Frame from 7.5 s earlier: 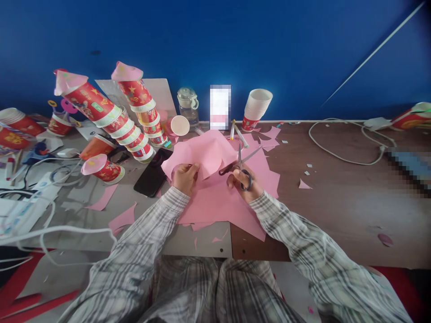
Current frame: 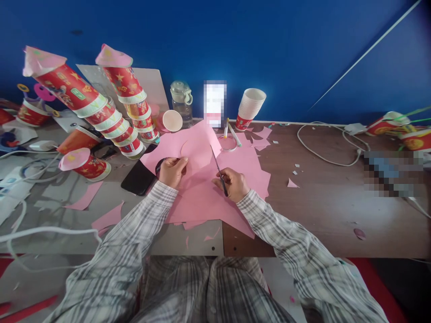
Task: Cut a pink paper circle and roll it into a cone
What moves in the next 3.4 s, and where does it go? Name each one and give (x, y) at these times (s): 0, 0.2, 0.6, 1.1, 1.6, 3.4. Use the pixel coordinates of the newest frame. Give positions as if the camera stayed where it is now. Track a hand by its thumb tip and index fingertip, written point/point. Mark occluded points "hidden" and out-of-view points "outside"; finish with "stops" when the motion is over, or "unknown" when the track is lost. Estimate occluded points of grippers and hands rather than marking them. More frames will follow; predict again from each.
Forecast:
pink paper cutout: hidden (191, 149) (190, 148) (188, 144) (190, 147) (198, 156)
right hand: (203, 179)/(217, 179) (203, 182)/(217, 180) (205, 184)/(216, 181) (210, 185)/(217, 183) (215, 180)/(223, 182) (207, 176)/(220, 179)

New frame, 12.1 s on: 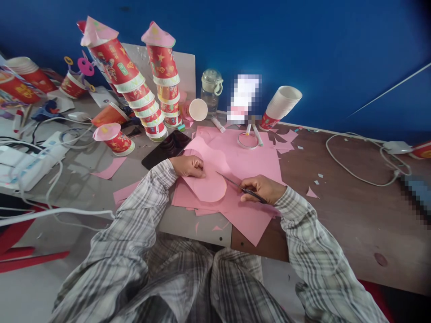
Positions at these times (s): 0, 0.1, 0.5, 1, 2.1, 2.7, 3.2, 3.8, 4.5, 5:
black-handled scissors: (238, 187) (238, 187) (236, 185) (235, 184) hidden (235, 187) (235, 190) (249, 187) (239, 166) (235, 166)
pink paper cutout: (207, 179) (207, 179) (207, 178) (209, 178) (209, 181) (209, 183) (208, 187) (210, 181) (218, 181) (216, 181)

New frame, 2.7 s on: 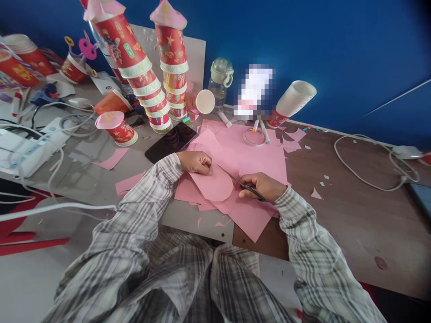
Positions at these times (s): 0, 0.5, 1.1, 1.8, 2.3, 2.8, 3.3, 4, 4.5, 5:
black-handled scissors: (239, 184) (240, 186) (254, 184) (244, 163) (241, 162) (251, 157) (270, 151) (285, 155) (252, 167) (258, 167)
pink paper cutout: (213, 179) (212, 183) (215, 177) (223, 176) (221, 177) (227, 169) (241, 156) (231, 150) (225, 146) (223, 144)
left hand: (214, 177)/(207, 176) (212, 180)/(201, 174) (214, 177)/(208, 176) (218, 179)/(210, 174) (219, 177)/(209, 172) (222, 162)/(222, 164) (231, 154)/(237, 149) (226, 150)/(224, 149) (219, 145)/(218, 140) (218, 143)/(216, 137)
right hand: (233, 200)/(242, 192) (234, 203)/(240, 195) (257, 206)/(250, 199) (227, 179)/(232, 155) (226, 181)/(236, 159) (232, 171)/(245, 158) (247, 153)/(261, 150) (256, 154)/(269, 151) (237, 181)/(244, 175) (248, 182)/(249, 177)

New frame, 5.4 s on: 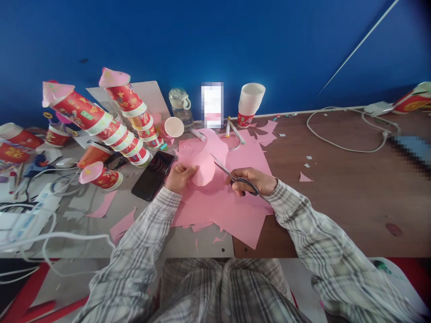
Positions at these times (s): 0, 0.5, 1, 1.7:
pink paper cutout: (203, 166) (208, 174) stops
left hand: (198, 167)/(197, 166) (203, 174)/(202, 174) stops

